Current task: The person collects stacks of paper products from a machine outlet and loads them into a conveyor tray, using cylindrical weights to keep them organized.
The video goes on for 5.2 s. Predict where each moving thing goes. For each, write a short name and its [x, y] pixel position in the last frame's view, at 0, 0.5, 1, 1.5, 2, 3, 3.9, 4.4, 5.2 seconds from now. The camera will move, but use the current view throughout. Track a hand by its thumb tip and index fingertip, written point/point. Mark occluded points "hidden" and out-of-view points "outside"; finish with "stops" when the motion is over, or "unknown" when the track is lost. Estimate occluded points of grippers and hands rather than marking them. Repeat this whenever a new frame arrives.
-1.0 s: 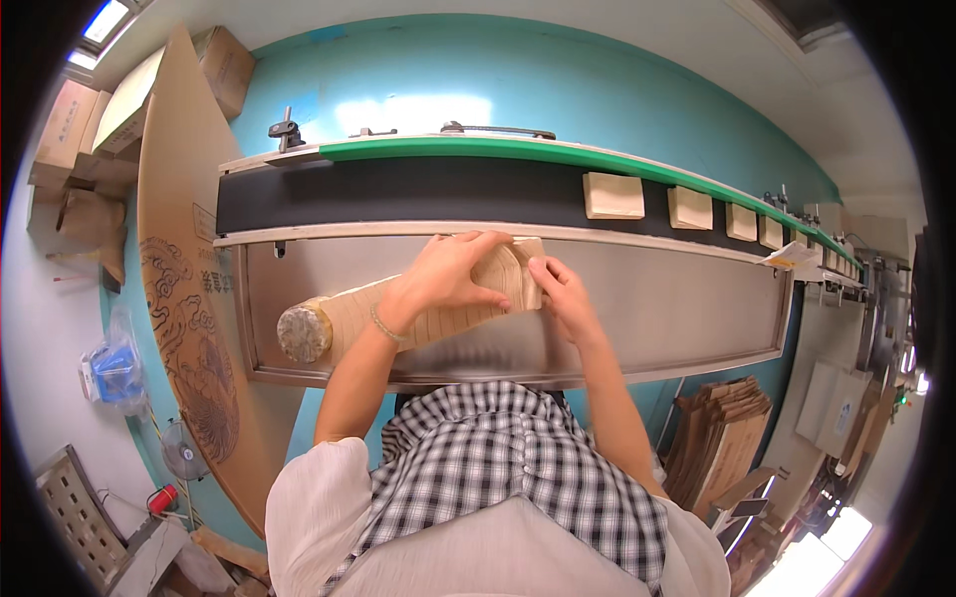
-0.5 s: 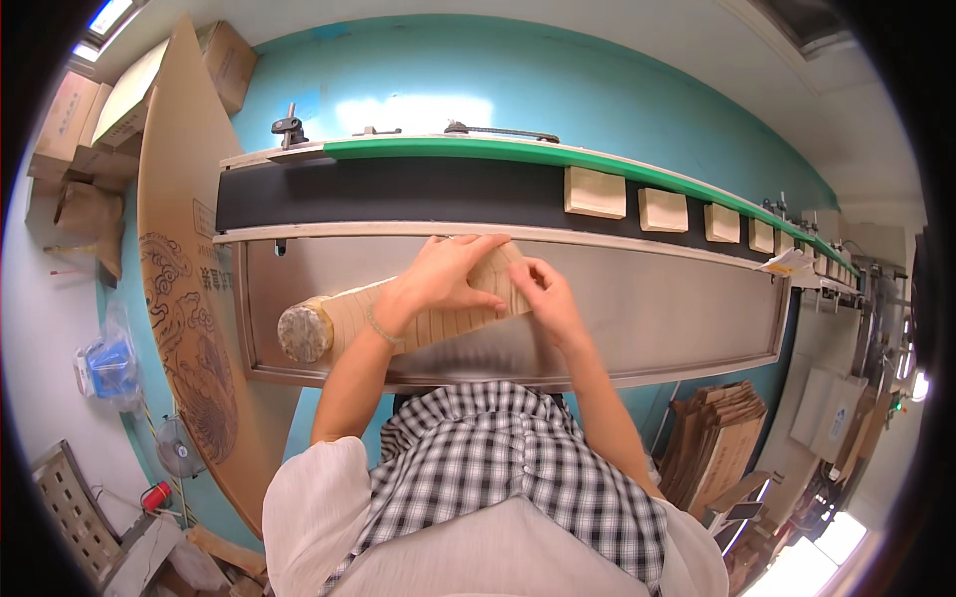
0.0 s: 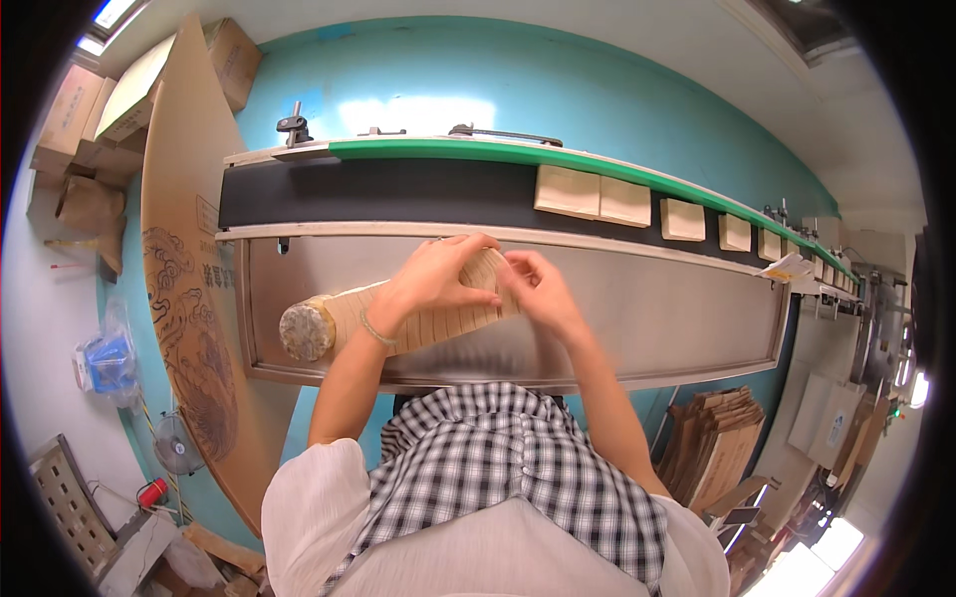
row of folded tan paper stacks: [415, 303] [417, 304] [411, 306] [406, 308] [407, 310] [408, 306] [389, 311] [396, 309] [388, 311]
small tan paper stack: [505, 281] [548, 194] [585, 195] [585, 195] [585, 195] [585, 195] [585, 195] [585, 195] hidden
small tan paper stack: hidden hidden [503, 269] [727, 239] stops
small tan paper stack: hidden hidden hidden [486, 285] [495, 187] [736, 253] stops
small tan paper stack: hidden hidden hidden hidden hidden hidden [462, 285] [543, 189] [717, 227]
left hand: [496, 301]/[493, 246] [488, 303]/[481, 250] [479, 311]/[474, 254] [471, 310]/[464, 252] [467, 307]/[456, 257] [466, 304]/[455, 258] [451, 319]/[450, 251] [449, 313]/[442, 255] [441, 315]/[436, 258]
right hand: [508, 262]/[506, 259] [546, 217]/[537, 219] [500, 271]/[499, 265] [486, 270]/[480, 268] [508, 187]/[502, 178] [563, 214]/[572, 217] [457, 277]/[467, 260] [535, 211]/[523, 218] [472, 252]/[475, 244]

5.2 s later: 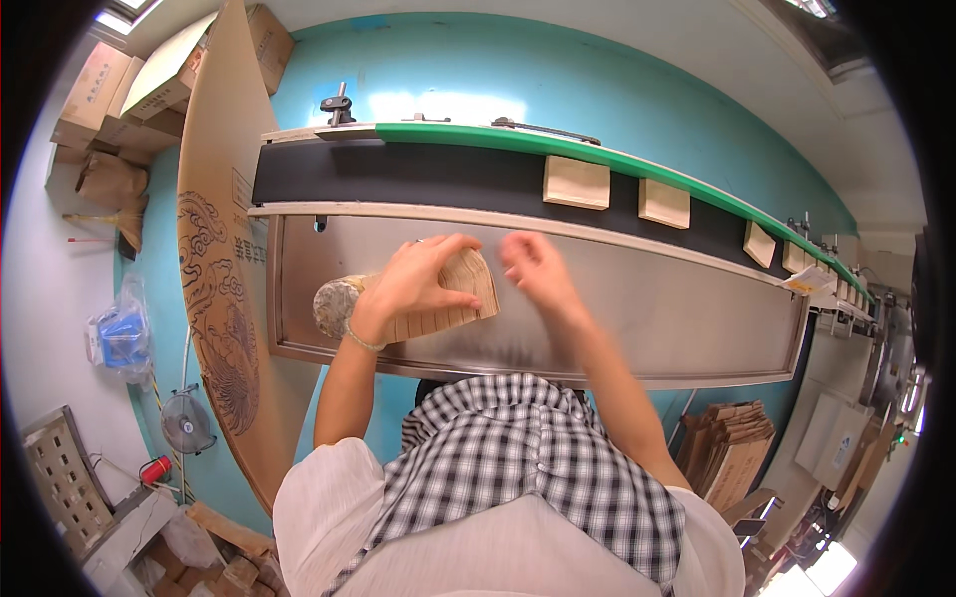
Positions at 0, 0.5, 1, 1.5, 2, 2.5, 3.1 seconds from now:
row of folded tan paper stacks: [424, 296] [419, 299] [412, 293] [387, 285] [342, 292] [449, 284] [474, 268]
small tan paper stack: hidden [528, 214] [627, 197] stops
small tan paper stack: hidden hidden [478, 280] [550, 189] stops
small tan paper stack: hidden hidden hidden hidden hidden [505, 278] [686, 216]
left hand: [477, 303]/[475, 246] [470, 300]/[462, 251] [452, 310]/[454, 250] [403, 300]/[407, 248] [312, 325]/[294, 326] [489, 300]/[439, 249] [515, 287]/[488, 230]
right hand: [509, 242]/[511, 236] [532, 220]/[523, 221] [475, 267]/[470, 264] [425, 249]/[438, 243] [378, 274]/[388, 273] [494, 280]/[491, 268] [524, 268]/[512, 269]

